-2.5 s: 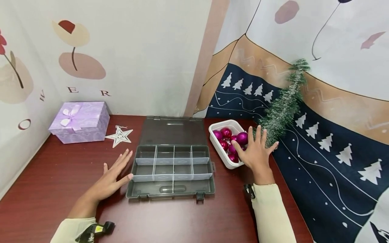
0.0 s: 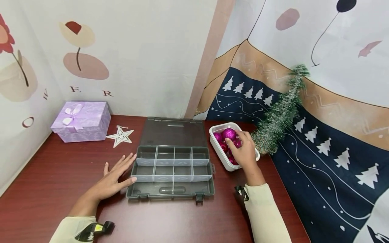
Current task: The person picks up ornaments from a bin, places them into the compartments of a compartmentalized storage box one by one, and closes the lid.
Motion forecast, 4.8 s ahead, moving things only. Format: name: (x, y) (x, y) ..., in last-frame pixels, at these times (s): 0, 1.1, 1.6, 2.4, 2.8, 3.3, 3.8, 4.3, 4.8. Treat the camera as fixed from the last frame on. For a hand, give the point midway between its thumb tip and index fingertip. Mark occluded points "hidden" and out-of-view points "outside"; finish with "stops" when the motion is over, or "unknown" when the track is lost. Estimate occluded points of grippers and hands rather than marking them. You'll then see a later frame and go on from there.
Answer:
magenta glitter ball ornament: (229, 135) (193, 138) (179, 138) (157, 141) (149, 144) (148, 148) (147, 152) (146, 154) (145, 155)
right hand: (226, 135) (188, 136) (173, 137) (150, 140) (142, 142) (140, 149) (139, 153) (139, 154) (143, 147)

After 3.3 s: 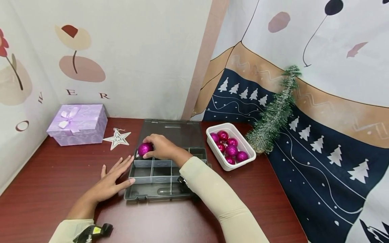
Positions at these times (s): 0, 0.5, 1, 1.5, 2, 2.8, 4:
right hand: (137, 151) (136, 155) (136, 155) (140, 149) (162, 140) (198, 142) (226, 147)

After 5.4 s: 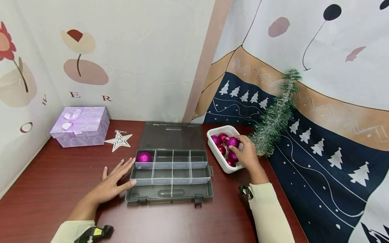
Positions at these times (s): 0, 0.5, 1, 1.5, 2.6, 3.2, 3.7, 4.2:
magenta glitter ball ornament: (233, 143) (223, 133) (208, 129) (193, 126) (165, 149) (165, 155) stops
right hand: (227, 142) (219, 132) (203, 128) (187, 126) (158, 149) (157, 155) stops

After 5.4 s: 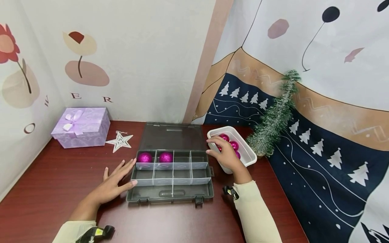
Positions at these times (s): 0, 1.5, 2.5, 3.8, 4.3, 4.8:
magenta glitter ball ornament: (236, 155) (234, 157) (234, 156) (232, 145) (223, 142) (206, 140)
right hand: (201, 147) (230, 151) (229, 154) (228, 143) (217, 143) (199, 140)

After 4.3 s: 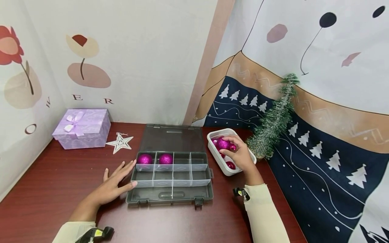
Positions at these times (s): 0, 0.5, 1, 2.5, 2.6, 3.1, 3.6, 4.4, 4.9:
magenta glitter ball ornament: (223, 144) (205, 142) (189, 147) (183, 156) (183, 156) (183, 157) (182, 159) stops
right hand: (216, 145) (199, 141) (183, 147) (178, 155) (178, 155) (179, 156) (178, 158) (179, 149) (192, 144)

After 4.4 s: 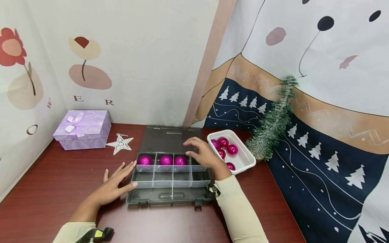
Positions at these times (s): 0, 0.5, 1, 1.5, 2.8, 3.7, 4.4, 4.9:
right hand: (179, 150) (192, 144) (208, 144) (212, 143) (209, 143) (214, 139) (217, 136) (208, 142)

